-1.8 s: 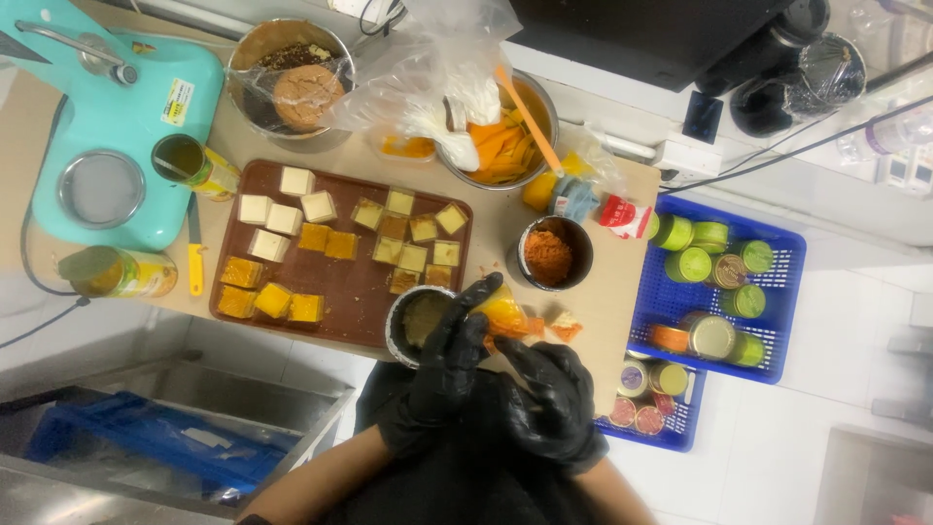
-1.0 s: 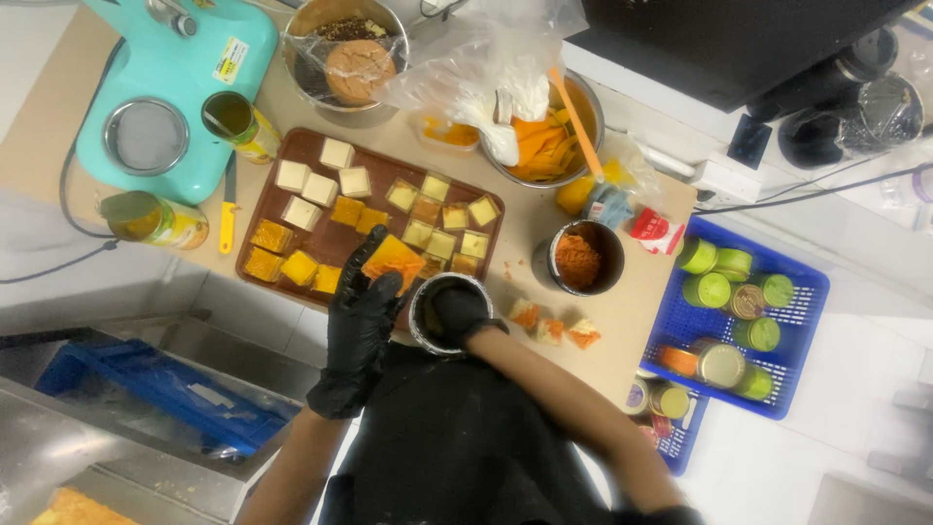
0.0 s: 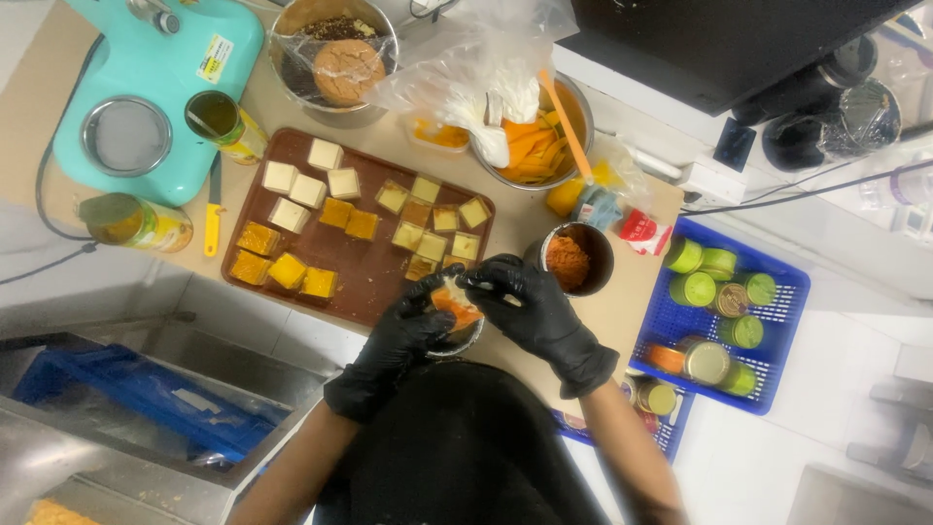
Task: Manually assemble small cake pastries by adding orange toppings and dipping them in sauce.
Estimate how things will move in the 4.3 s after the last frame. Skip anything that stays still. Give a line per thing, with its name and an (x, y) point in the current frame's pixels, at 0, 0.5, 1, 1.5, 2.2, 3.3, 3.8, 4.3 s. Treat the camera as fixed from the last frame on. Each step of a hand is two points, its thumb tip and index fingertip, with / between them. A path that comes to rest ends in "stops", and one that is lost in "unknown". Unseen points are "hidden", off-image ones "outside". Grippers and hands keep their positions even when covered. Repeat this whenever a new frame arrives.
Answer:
yellow cake cube with orange topping: (455, 306) (460, 314) (466, 317) stops
left hand: (458, 318)/(445, 275) (456, 312)/(447, 278) (464, 308)/(456, 274) (462, 305)/(451, 279) (472, 317)/(460, 286) (471, 307)/(459, 283) (477, 309)/(456, 281) (482, 316)/(470, 288)
right hand: (466, 300)/(466, 280) (468, 313)/(476, 287) (485, 306)/(490, 292) (486, 310)/(484, 288) (497, 306)/(495, 295) (489, 321)/(501, 312) (495, 331)/(505, 308) (492, 324)/(497, 302)

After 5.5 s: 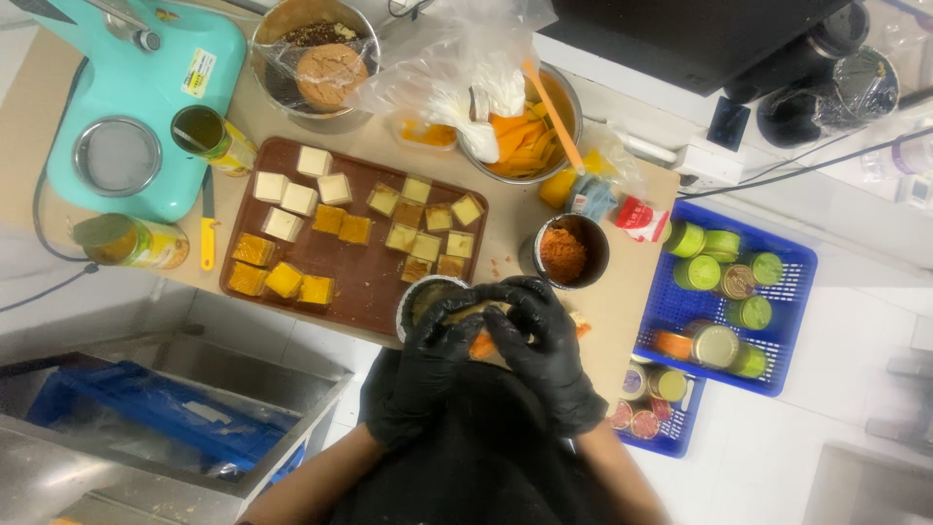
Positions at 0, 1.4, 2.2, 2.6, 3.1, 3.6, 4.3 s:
yellow cake cube with orange topping: (478, 330) (502, 339) (566, 356) (566, 356) (566, 356) (566, 356) hidden
yellow cake cube: (316, 290) (316, 290) (316, 290) (322, 294) (386, 279) (500, 311) (521, 341)
left hand: (475, 318)/(477, 290) (470, 321)/(493, 308) (317, 317)/(303, 256) (333, 299)/(323, 270) (402, 296)/(369, 253) (498, 347)/(494, 275) (516, 365)/(518, 304)
right hand: (490, 307)/(493, 288) (493, 367)/(514, 300) (579, 381)/(614, 341) (573, 288)/(576, 268) (537, 259)/(541, 237) (586, 271)/(588, 244) (534, 340)/(522, 326)

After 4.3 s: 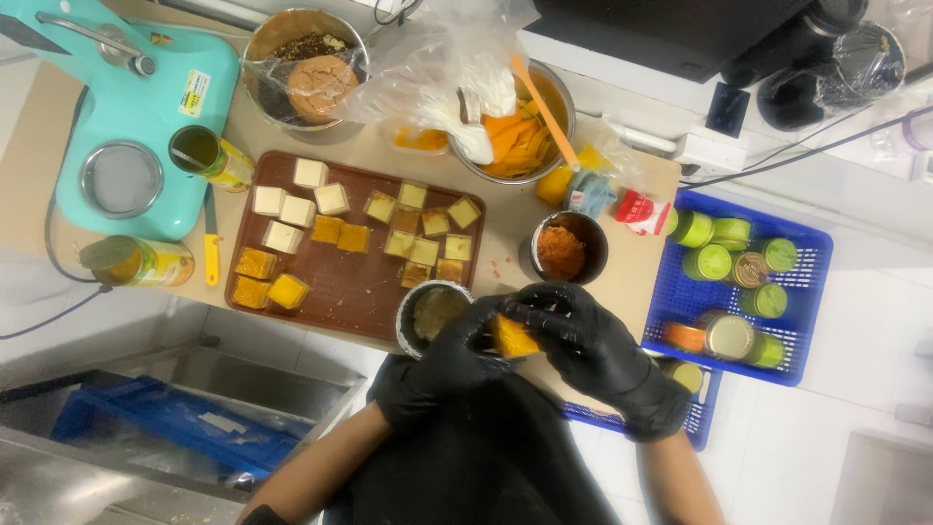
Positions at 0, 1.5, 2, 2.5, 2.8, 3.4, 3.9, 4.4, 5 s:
yellow cake cube: (513, 335) (514, 346) (516, 359) (513, 360) (519, 365) (512, 343) (502, 333) (477, 319) (491, 311)
left hand: (520, 362)/(520, 299) (522, 369)/(517, 311) (511, 360)/(516, 317) (506, 353)/(521, 327) (503, 349)/(519, 321) (502, 355)/(501, 306) (496, 345)/(490, 303) (475, 317)/(471, 292) (492, 322)/(481, 296)
right hand: (535, 335)/(521, 322) (527, 334)/(535, 316) (517, 354)/(526, 329) (519, 364)/(529, 332) (522, 356)/(529, 325) (515, 359)/(530, 304) (522, 319)/(528, 284) (551, 258)/(559, 248) (567, 270)/(568, 252)

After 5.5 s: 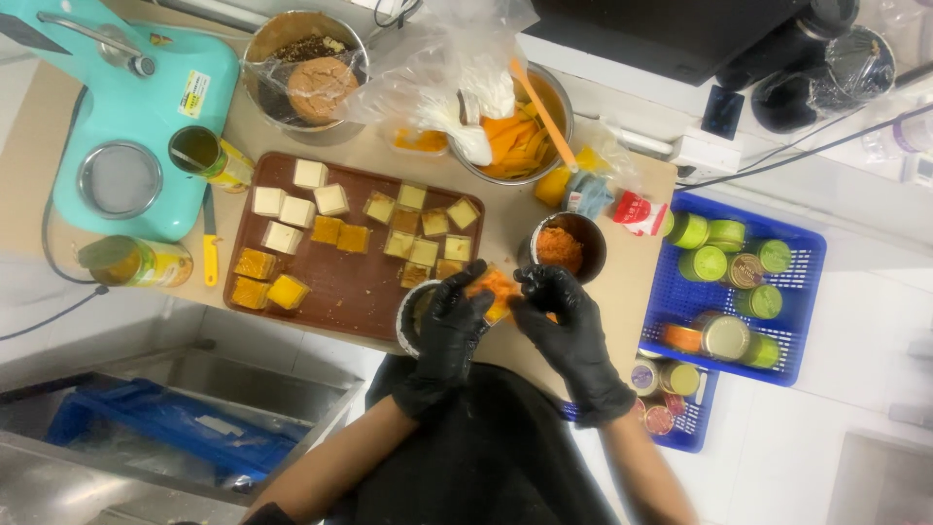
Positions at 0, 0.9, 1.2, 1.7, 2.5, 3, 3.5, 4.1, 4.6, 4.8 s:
yellow cake cube: (493, 295) (486, 304) (487, 310) (477, 312) (358, 320) (399, 317) (410, 308) (395, 322) stops
left hand: (492, 294)/(476, 267) (518, 321)/(483, 286) (517, 329)/(489, 289) (496, 319)/(464, 282) (359, 337)/(338, 301) (400, 334)/(376, 297) (416, 326)/(399, 288) (416, 337)/(392, 295) (424, 338)/(398, 298) (429, 347)/(401, 296)
right hand: (507, 302)/(517, 279) (511, 306)/(521, 289) (514, 301)/(518, 286) (499, 311)/(499, 292) (414, 330)/(418, 314) (446, 330)/(442, 303) (419, 342)/(407, 320) (408, 340)/(403, 326) (403, 353)/(394, 332) (418, 351)/(409, 330)

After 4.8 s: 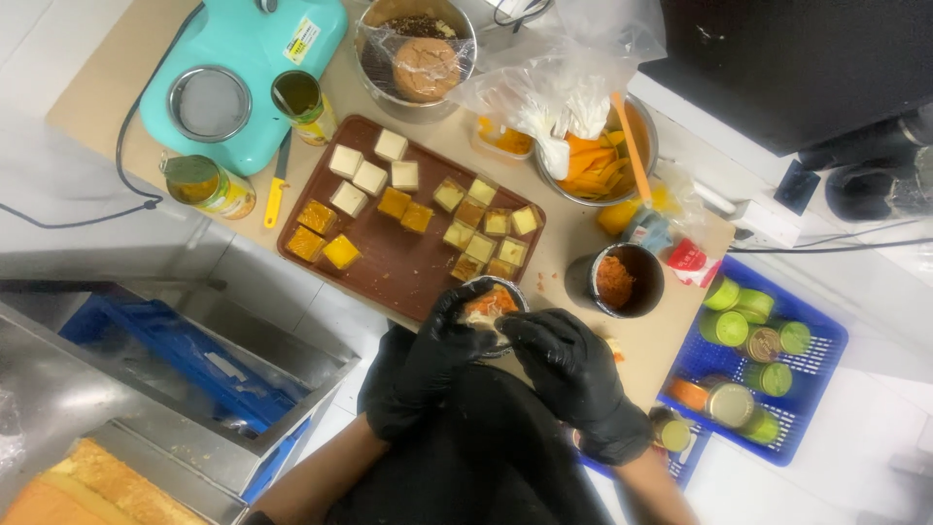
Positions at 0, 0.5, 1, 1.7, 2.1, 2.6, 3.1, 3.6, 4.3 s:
yellow cake cube: (488, 311) (503, 307) (508, 304) (520, 312) (521, 324) (515, 318) (509, 305) (517, 311) (520, 318)
left hand: (501, 343)/(481, 287) (502, 319)/(486, 271) (520, 342)/(497, 279) (520, 352)/(513, 292) (514, 351)/(517, 306) (502, 335)/(506, 288) (532, 330)/(487, 275) (520, 356)/(494, 282) (509, 353)/(492, 278)
right hand: (511, 345)/(510, 323) (516, 343)/(528, 320) (527, 341)/(531, 327) (523, 371)/(511, 329) (553, 373)/(549, 338) (557, 354)/(575, 309) (530, 327)/(549, 292) (530, 320)/(551, 285) (541, 325)/(541, 298)

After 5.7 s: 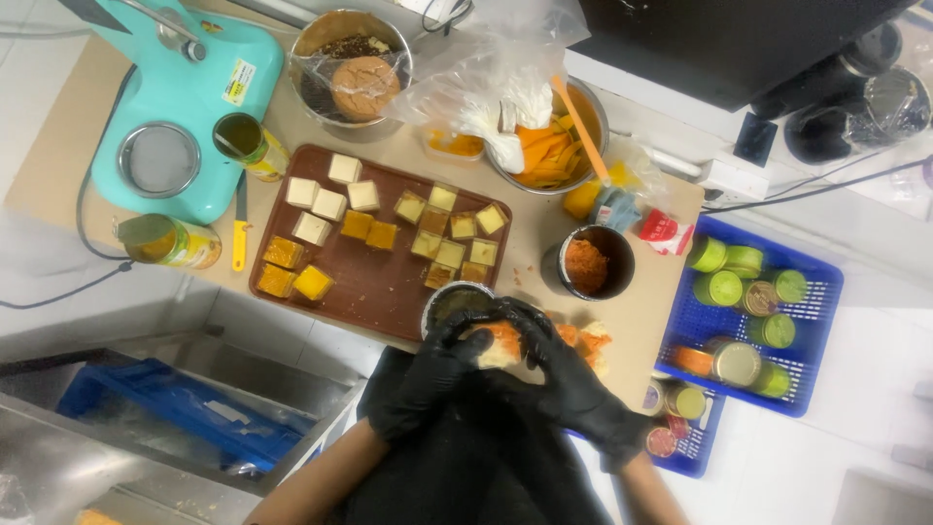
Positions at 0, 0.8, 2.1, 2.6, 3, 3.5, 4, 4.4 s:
yellow cake cube: (499, 344) (625, 351) (638, 342) stops
yellow cake cube: (312, 283) (315, 278) (500, 316) (534, 333) (529, 355) (524, 362) (528, 372) (522, 367)
left hand: (490, 341)/(482, 311) (326, 289)/(309, 251) (499, 339)/(488, 282) (528, 363)/(526, 293) (526, 373)/(528, 313) (519, 379)/(527, 324) (515, 366)/(519, 332) (514, 362)/(518, 321)
right hand: (487, 385)/(498, 302) (624, 363)/(643, 332) (623, 257)/(630, 241) (550, 333)/(551, 299) (533, 339)/(528, 325) (529, 351)/(532, 337) (530, 363)/(530, 328) (530, 356)/(527, 340)

